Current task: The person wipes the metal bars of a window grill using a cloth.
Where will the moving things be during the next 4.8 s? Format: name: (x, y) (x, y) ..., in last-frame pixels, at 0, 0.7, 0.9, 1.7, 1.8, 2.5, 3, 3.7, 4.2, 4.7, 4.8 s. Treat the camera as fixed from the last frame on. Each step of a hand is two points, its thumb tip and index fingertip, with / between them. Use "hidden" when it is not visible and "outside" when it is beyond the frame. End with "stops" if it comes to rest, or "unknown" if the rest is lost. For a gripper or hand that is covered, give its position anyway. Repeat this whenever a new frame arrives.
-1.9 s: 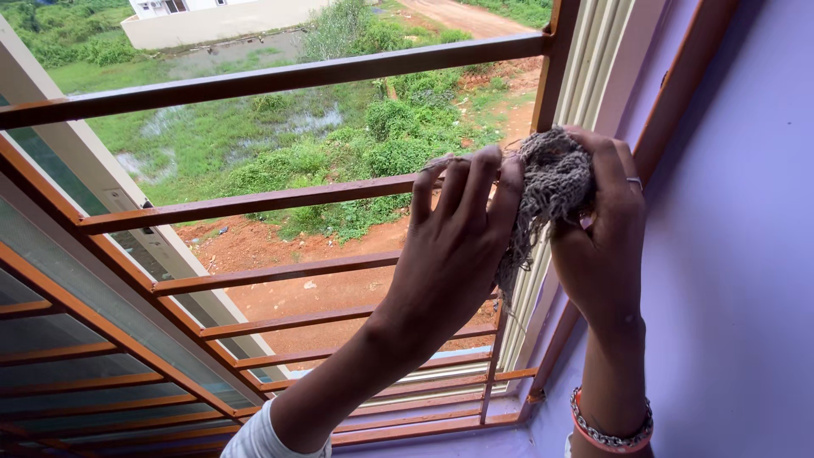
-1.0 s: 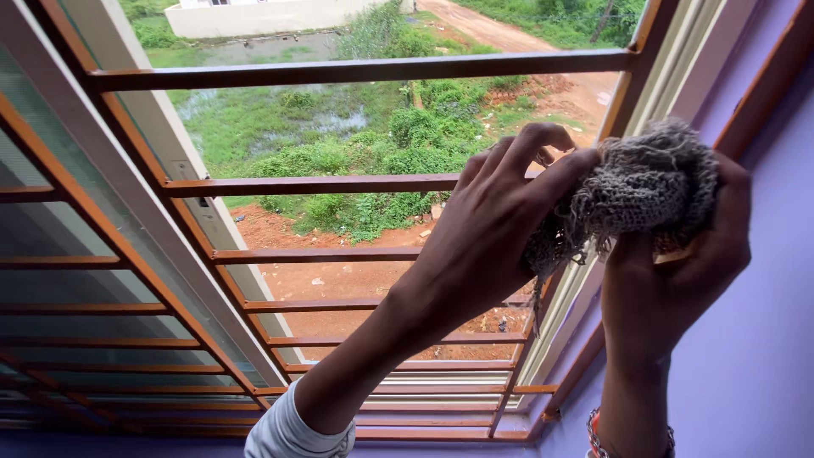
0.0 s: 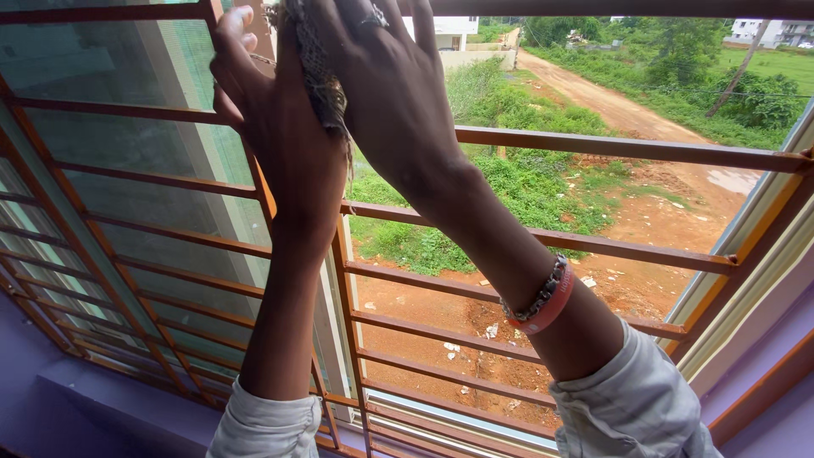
grey knitted cleaning cloth: (318, 70) (352, 293) (359, 358) (336, 407) (335, 412) (376, 455) outside (328, 418) (326, 417) (334, 449) (329, 433)
left hand: (356, 73)/(301, 10) (343, 311)/(321, 290) (354, 379)/(325, 359) (344, 434)/(323, 406) (342, 441)/(322, 412) outside outside (324, 436)/(317, 411) (325, 438)/(313, 405) outside/(322, 440) (332, 454)/(316, 434)
right hand: (338, 58)/outside (339, 342)/(315, 310) (357, 400)/(330, 371) (341, 418)/(321, 388) (337, 419)/(319, 393) outside outside (329, 438)/(325, 416) (317, 443)/(338, 403) outside/(341, 435) outside/(342, 425)

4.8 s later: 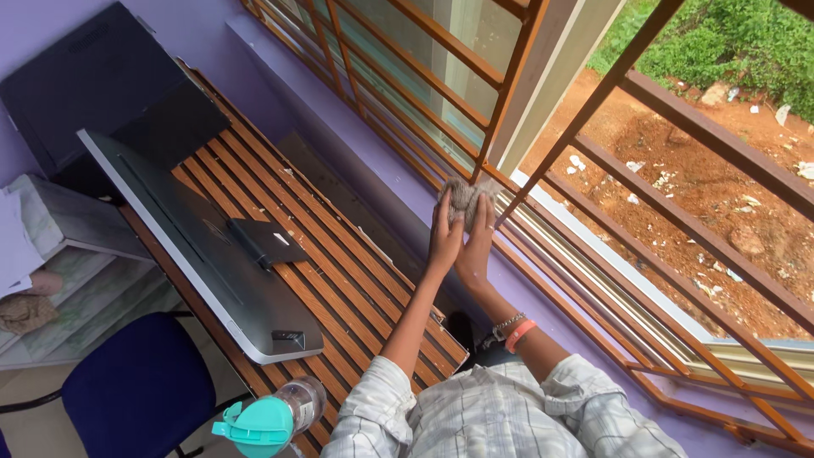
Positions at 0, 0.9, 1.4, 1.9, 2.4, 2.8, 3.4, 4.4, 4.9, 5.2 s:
grey knitted cleaning cloth: (466, 197) (455, 206) (448, 205) (395, 140) (351, 96) (388, 136) (436, 165) (365, 92) (347, 73) (391, 113)
left hand: (460, 215)/(452, 191) (461, 213)/(454, 200) (438, 210)/(436, 202) (412, 146)/(400, 134) (368, 101)/(357, 93) (407, 146)/(401, 128) (450, 184)/(431, 167) (392, 94)/(368, 82) (369, 69)/(346, 60) (416, 120)/(388, 104)
right hand: (455, 223)/(482, 196) (449, 210)/(475, 189) (439, 221)/(449, 198) (394, 155)/(397, 131) (352, 117)/(351, 94) (381, 151)/(384, 127) (424, 199)/(432, 169) (371, 112)/(375, 92) (350, 92)/(352, 79) (391, 131)/(396, 109)

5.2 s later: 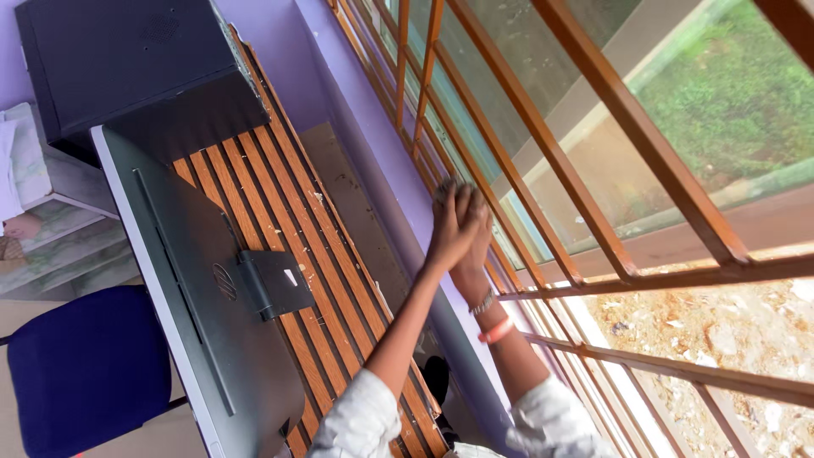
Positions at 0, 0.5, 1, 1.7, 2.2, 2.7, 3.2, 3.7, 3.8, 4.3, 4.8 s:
grey knitted cleaning cloth: (454, 193) (507, 260) (467, 189) (420, 91) (482, 204) (539, 237) (456, 94) (435, 52) (444, 72) (539, 232) (582, 219)
left hand: (480, 213)/(453, 181) (537, 314)/(503, 266) (497, 202)/(471, 176) (442, 90)/(415, 84) (514, 231)/(473, 198) (581, 283)/(541, 229) (487, 104)/(458, 83) (466, 58)/(435, 44) (477, 84)/(441, 62) (573, 287)/(519, 237) (614, 266)/(565, 204)
right hand: (448, 212)/(461, 191) (483, 280)/(494, 271) (461, 203)/(473, 185) (410, 107)/(420, 90) (469, 221)/(485, 196) (511, 272)/(543, 245) (451, 117)/(457, 109) (425, 73)/(437, 65) (434, 89)/(450, 70) (506, 270)/(532, 233) (541, 223)/(589, 191)

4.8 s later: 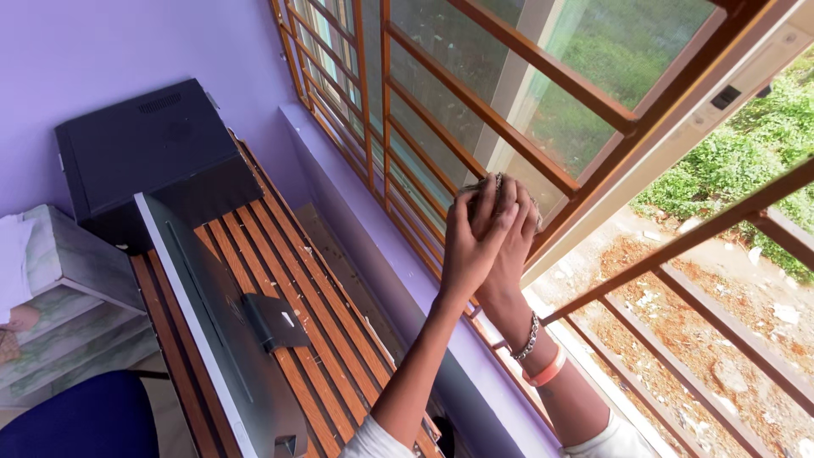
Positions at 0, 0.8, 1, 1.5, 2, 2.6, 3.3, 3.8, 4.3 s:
grey knitted cleaning cloth: (493, 193) (385, 74) (384, 68) (451, 147) (513, 148) (413, 42) (398, 67) (609, 78) (533, 234)
left hand: (514, 212)/(482, 187) (405, 63)/(388, 68) (405, 62)/(387, 65) (476, 156)/(444, 137) (548, 183)/(510, 142) (428, 40)/(409, 32) (406, 81)/(385, 75) (637, 196)/(599, 113) (563, 277)/(541, 232)
right hand: (472, 206)/(494, 174) (388, 82)/(394, 76) (386, 80)/(393, 71) (445, 156)/(455, 139) (491, 164)/(528, 126) (416, 48)/(423, 39) (384, 88)/(390, 64) (542, 138)/(580, 98) (495, 272)/(514, 252)

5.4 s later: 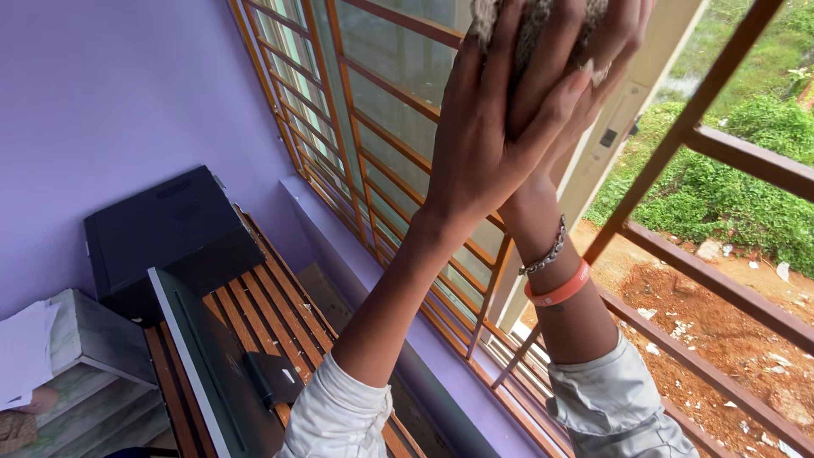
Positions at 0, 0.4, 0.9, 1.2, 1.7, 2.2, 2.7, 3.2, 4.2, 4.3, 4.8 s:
grey knitted cleaning cloth: (537, 25) (491, 106) (391, 78) (365, 58) outside (419, 33) (493, 182) (486, 331) (459, 315) (448, 330) (471, 359)
left hand: (568, 89)/(512, 9) (483, 153)/(466, 97) (382, 81)/(369, 69) (351, 49)/(347, 48) (365, 9)/outside (443, 31)/(414, 11) (520, 263)/(456, 213) (515, 367)/(470, 327) (505, 350)/(461, 317) (507, 351)/(462, 318) (488, 375)/(462, 354)
right hand: (504, 98)/(544, 59) (458, 118)/(465, 80) (360, 85)/(371, 68) (339, 64)/(346, 49) (317, 5)/outside (421, 37)/(431, 11) (450, 234)/(461, 204) (484, 358)/(474, 340) (460, 345)/(463, 322) (461, 344)/(464, 320) (466, 371)/(470, 351)

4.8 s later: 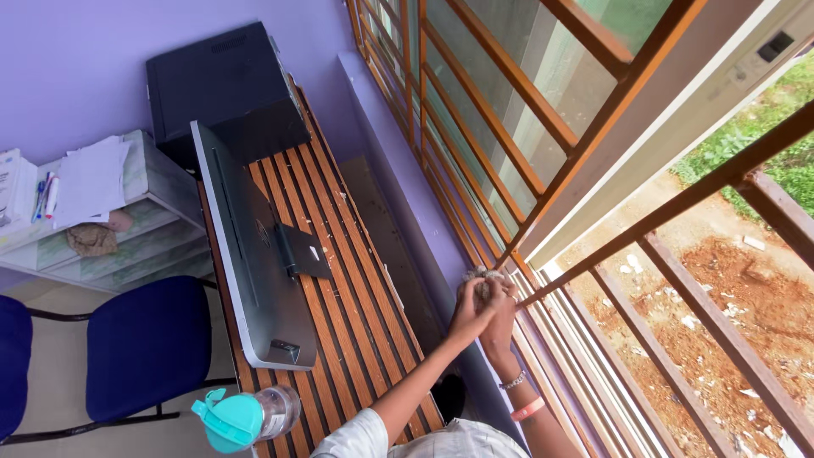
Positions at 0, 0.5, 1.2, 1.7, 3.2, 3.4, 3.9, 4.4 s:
grey knitted cleaning cloth: (486, 284) (447, 332) (424, 364) (370, 421) outside outside outside outside
left hand: (499, 302)/(479, 277) (448, 319)/(459, 330) (414, 348)/(421, 346) (365, 407)/(373, 400) outside outside (212, 450)/(234, 432) outside/(197, 433)
right hand: (478, 294)/(487, 276) (458, 330)/(463, 317) (434, 360)/(435, 353) (378, 407)/(381, 411) outside/(258, 414) outside/(257, 414) outside/(261, 403) (246, 447)/(290, 426)

